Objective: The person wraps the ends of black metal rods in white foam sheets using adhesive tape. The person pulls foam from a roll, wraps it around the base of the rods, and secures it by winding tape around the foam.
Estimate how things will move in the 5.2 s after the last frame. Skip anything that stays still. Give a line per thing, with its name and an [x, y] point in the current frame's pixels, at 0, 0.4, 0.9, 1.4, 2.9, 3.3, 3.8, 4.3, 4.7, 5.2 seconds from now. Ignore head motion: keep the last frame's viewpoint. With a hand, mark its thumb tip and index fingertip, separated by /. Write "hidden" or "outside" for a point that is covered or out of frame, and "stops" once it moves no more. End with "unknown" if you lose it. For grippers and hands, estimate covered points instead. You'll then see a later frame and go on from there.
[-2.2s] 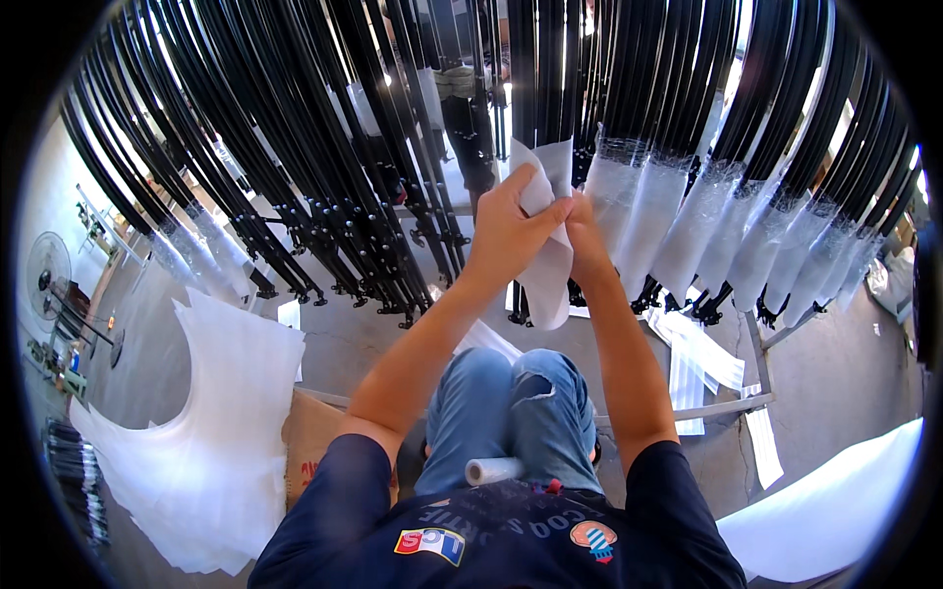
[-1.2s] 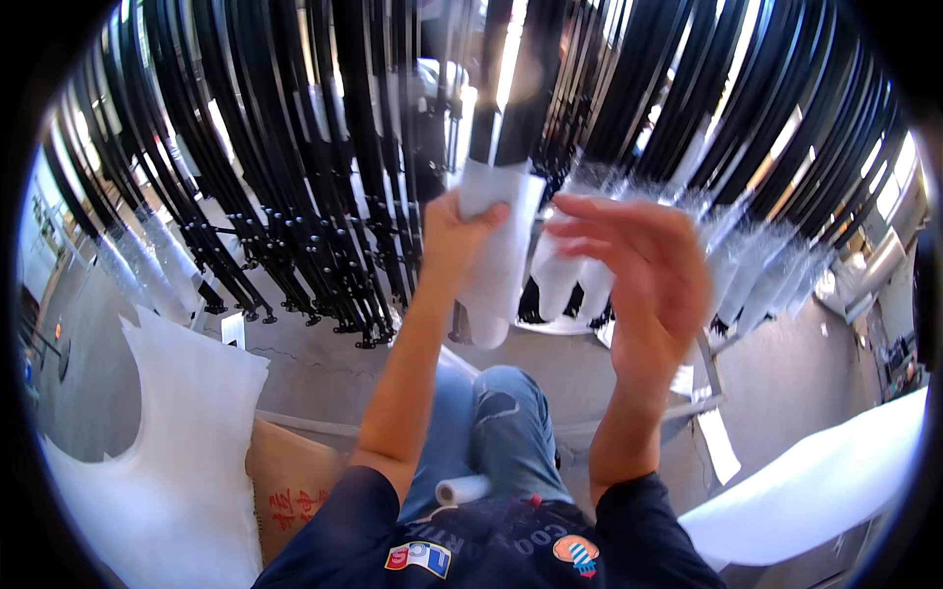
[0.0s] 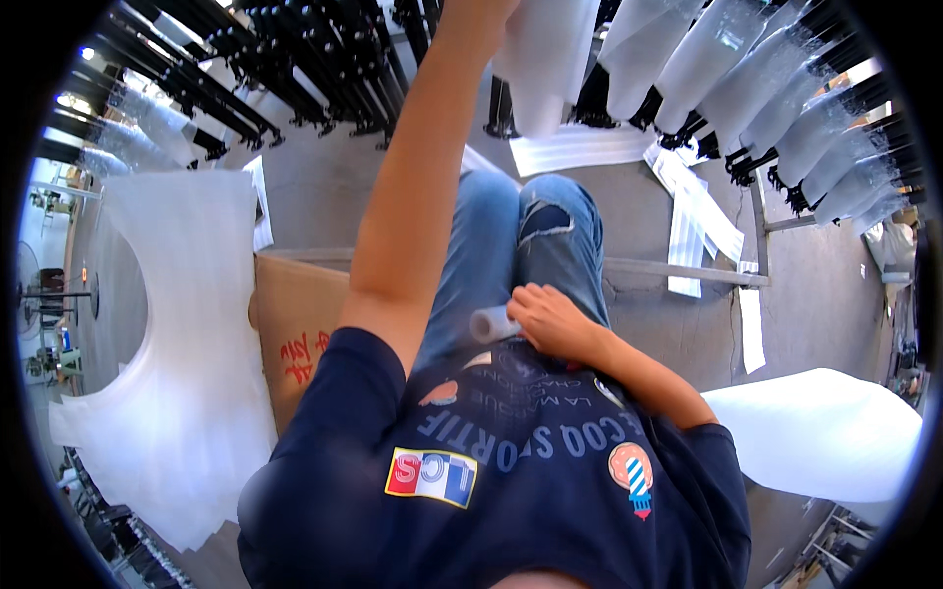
bundle of black rods with white foam wrap: [542, 52] [551, 42] [554, 5] [561, 29] [587, 13] [602, 15] [599, 21] outside outside outside
roll of clear wrapping tape: [497, 322] [496, 308] [684, 93] outside outside outside outside outside outside outside
right hand: [523, 334]/[519, 318] [511, 320]/[505, 290] [696, 133]/[647, 67] [688, 3]/outside outside outside outside outside outside outside

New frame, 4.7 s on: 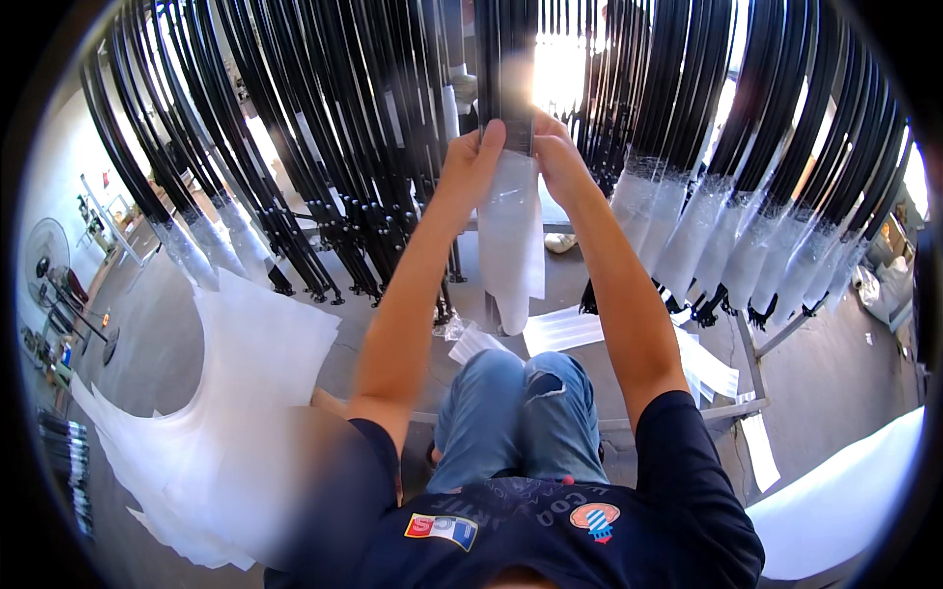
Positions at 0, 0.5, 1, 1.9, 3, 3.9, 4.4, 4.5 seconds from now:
bundle of black rods with white foam wrap: [510, 221] [508, 216] [520, 218] [521, 242] [513, 209] [521, 218] [549, 155] [549, 155]
roll of clear wrapping tape: [546, 143] [469, 132] [480, 136] [542, 164] [480, 152] [454, 181] [551, 205] [560, 211]
left hand: [500, 122]/[512, 154] [483, 153]/[475, 137] [495, 147]/[498, 130] [549, 202]/[532, 158] [492, 126]/[467, 105] [439, 175]/[470, 152] [565, 226]/[542, 179] [562, 216]/[538, 179]
right hand: [515, 138]/[507, 114] [503, 135]/[481, 130] [491, 138]/[507, 115] [554, 153]/[545, 136] [485, 124]/[468, 126] [515, 167]/[512, 150] [558, 206]/[554, 185] [551, 210]/[555, 188]

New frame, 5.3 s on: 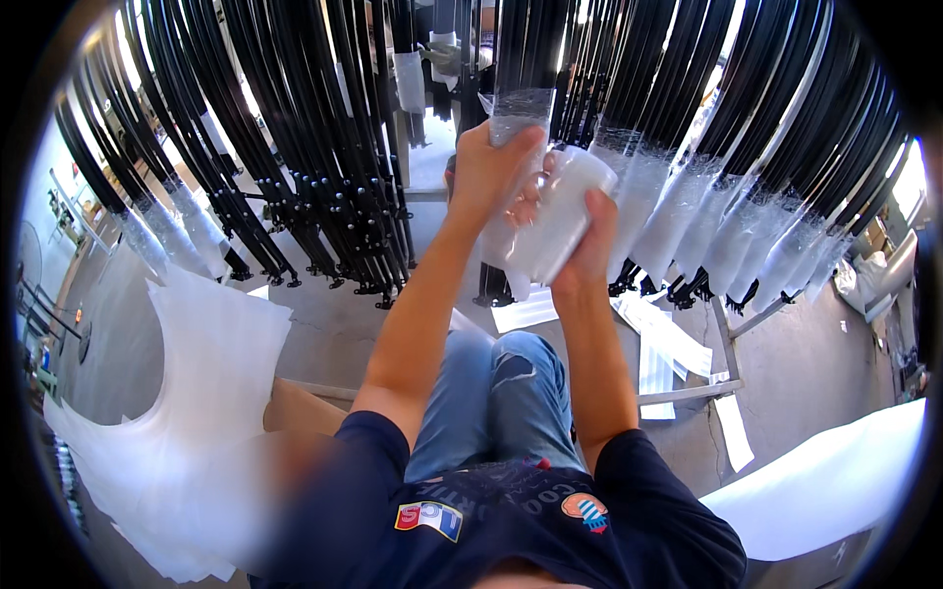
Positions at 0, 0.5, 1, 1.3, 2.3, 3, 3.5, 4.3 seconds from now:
bundle of black rods with white foam wrap: [516, 169] [516, 169] [544, 239] [544, 239] [544, 239] [542, 210] [527, 195] [478, 191]
roll of clear wrapping tape: [563, 215] [600, 219] [638, 228] [637, 230] [490, 438] [491, 455] stops
left hand: [538, 132]/[536, 135] [553, 191]/[516, 125] [607, 214]/[604, 197] [601, 196]/[595, 195] [621, 147]/[633, 141] [613, 169]/[633, 159] [535, 137]/[529, 144] [462, 127]/[495, 126]
right hand: [603, 189]/[553, 165] [641, 200]/[601, 163] [638, 211]/[635, 181] [628, 203]/[637, 181] [489, 457]/[481, 424] [584, 164]/[577, 155] [578, 132]/[559, 149] [483, 149]/[465, 147]

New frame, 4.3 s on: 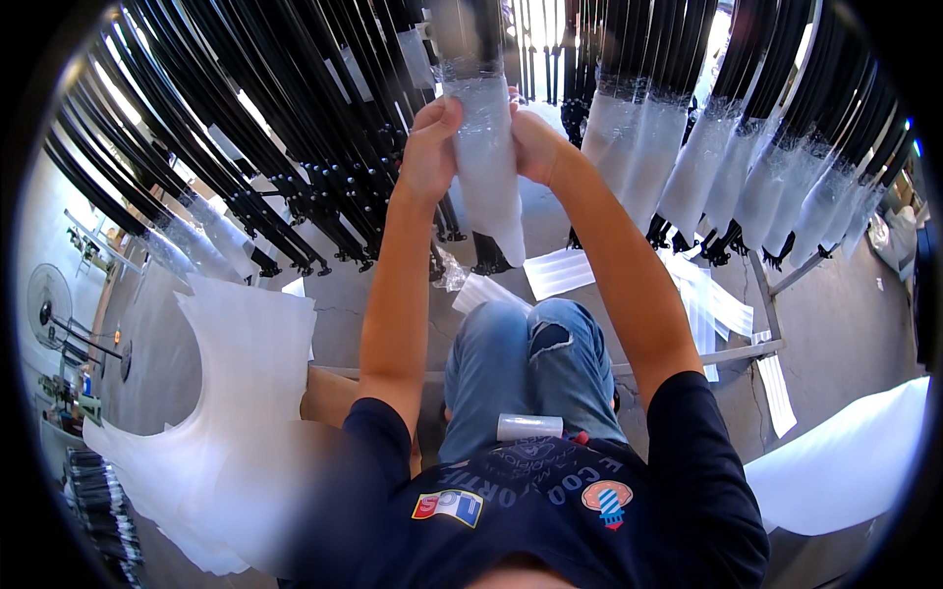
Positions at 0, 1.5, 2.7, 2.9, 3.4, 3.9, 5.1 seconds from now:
bundle of black rods with white foam wrap: [486, 159] [523, 146] [527, 172] [544, 135] [599, 141] [567, 150] [567, 150]
left hand: [454, 97]/[491, 91] [515, 281]/[493, 251] [551, 29]/[552, 26] [566, 27]/[564, 25] [621, 43]/[620, 41] [534, 281]/[492, 202] [415, 190]/[421, 167]
right hand: [486, 116]/[468, 117] [554, 212]/[553, 199] [548, 180]/[559, 155] [536, 161]/[537, 144] [606, 184]/[623, 164] [741, 373]/[758, 301] [449, 160]/[460, 136]

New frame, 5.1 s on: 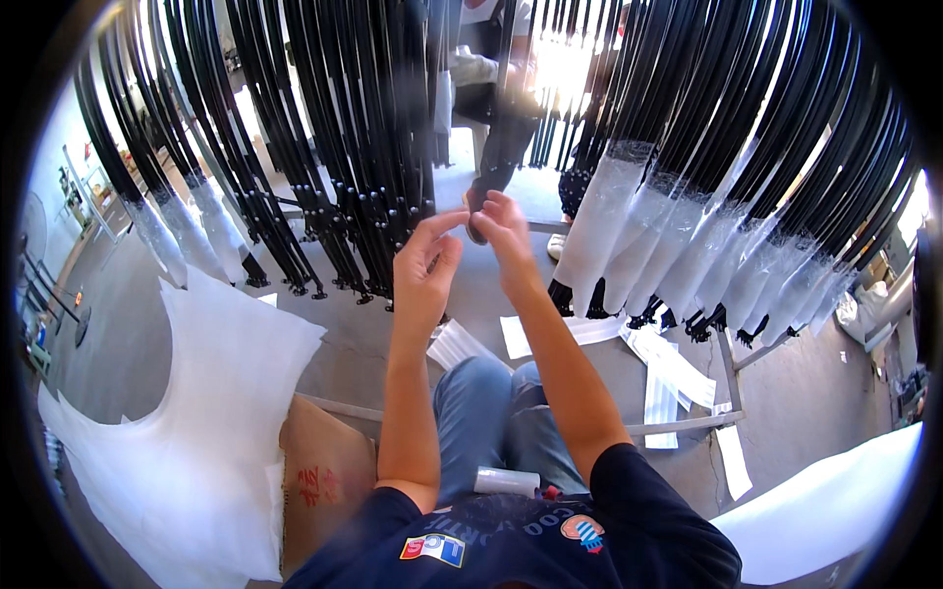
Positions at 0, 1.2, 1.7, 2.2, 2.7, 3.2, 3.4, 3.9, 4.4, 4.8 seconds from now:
roll of clear wrapping tape: [507, 482] [507, 482] [507, 482] [507, 482] [507, 482] [507, 482] [507, 482] [504, 489] [502, 496] [461, 468]
cardboard box with red characters: [324, 479] [324, 479] [324, 479] [324, 479] [336, 481] [326, 485] [295, 503] [251, 504] stops
stack of white foam sheets: [203, 434] [203, 434] [203, 434] [203, 434] [203, 434] [175, 475] [161, 477] [148, 483] [137, 477] [137, 477]
left hand: [458, 240]/[467, 217] [472, 359]/[481, 347] [518, 392]/[524, 384] [449, 401]/[448, 390] [376, 453]/[367, 450] [352, 457]/[357, 449] [322, 472]/[325, 463] [295, 459]/[290, 453] [510, 495]/[503, 473] [480, 467]/[479, 447]
right hand: [479, 213]/[490, 191] [468, 335]/[460, 309] [494, 384]/[485, 364] [482, 384]/[474, 371] [333, 427]/[319, 391] [275, 416]/[278, 385] [246, 433]/[251, 405] [203, 440]/[213, 415] [526, 423]/[510, 423] [511, 477]/[510, 474]

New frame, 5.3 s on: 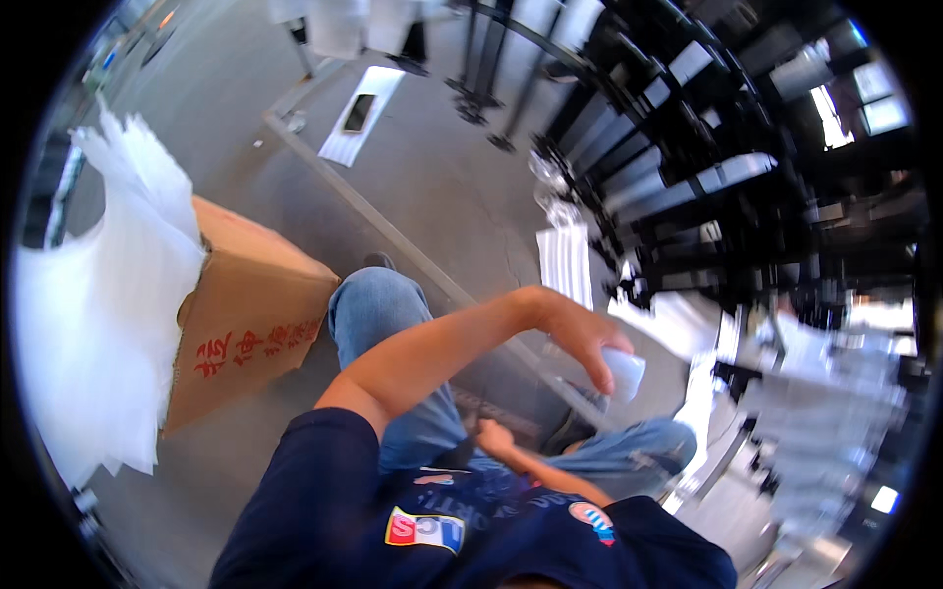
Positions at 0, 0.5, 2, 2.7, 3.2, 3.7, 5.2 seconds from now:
roll of clear wrapping tape: [616, 371] [515, 249] [443, 377] [441, 375] [441, 361] stops
white foam sheet: hidden hidden [112, 273] [110, 269] [152, 218] [510, 222] [428, 80]
left hand: [600, 391]/[617, 369] [473, 241]/[538, 267] [368, 411]/[390, 397] [331, 428]/[348, 404] [206, 494]/[181, 484] [446, 153]/[461, 140] outside
right hand: [472, 431]/[476, 428] [412, 368]/[415, 363] [167, 187]/[162, 186] [164, 199]/[146, 194] [358, 322]/[347, 328] [772, 510]/[791, 500] [511, 26]/[525, 32]

